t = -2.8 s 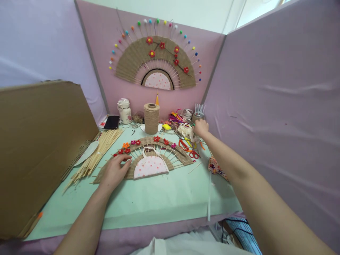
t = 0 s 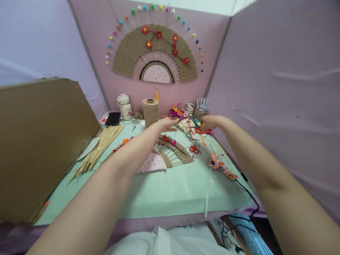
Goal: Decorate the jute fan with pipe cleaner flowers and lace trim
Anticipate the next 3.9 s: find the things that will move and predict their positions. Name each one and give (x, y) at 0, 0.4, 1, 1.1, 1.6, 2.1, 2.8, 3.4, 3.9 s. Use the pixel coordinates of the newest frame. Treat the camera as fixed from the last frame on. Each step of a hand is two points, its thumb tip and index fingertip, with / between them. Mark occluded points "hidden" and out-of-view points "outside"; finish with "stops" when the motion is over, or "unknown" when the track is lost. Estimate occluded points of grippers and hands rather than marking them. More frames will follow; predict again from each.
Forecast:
jute fan with flowers and pink dotted center: (156, 154) (156, 154) (156, 154) (145, 154) (150, 154) (146, 139) stops
large scissors with red and yellow handles: (203, 130) (209, 143) (167, 151) (168, 151) (176, 149) (185, 168) (189, 164) (189, 166) (191, 167)
left hand: (179, 120)/(178, 121) (132, 141)/(132, 136) (121, 183)/(121, 174) (124, 180)/(123, 173) (141, 172)/(140, 168) (132, 166)/(132, 155) (129, 167)/(130, 154) stops
right hand: (195, 124)/(199, 122) (202, 146)/(206, 136) (165, 162)/(169, 150) (166, 161)/(170, 149) (175, 160)/(180, 149) (180, 180)/(191, 166) (194, 171)/(198, 162) (195, 173)/(197, 163) (194, 178)/(198, 167)

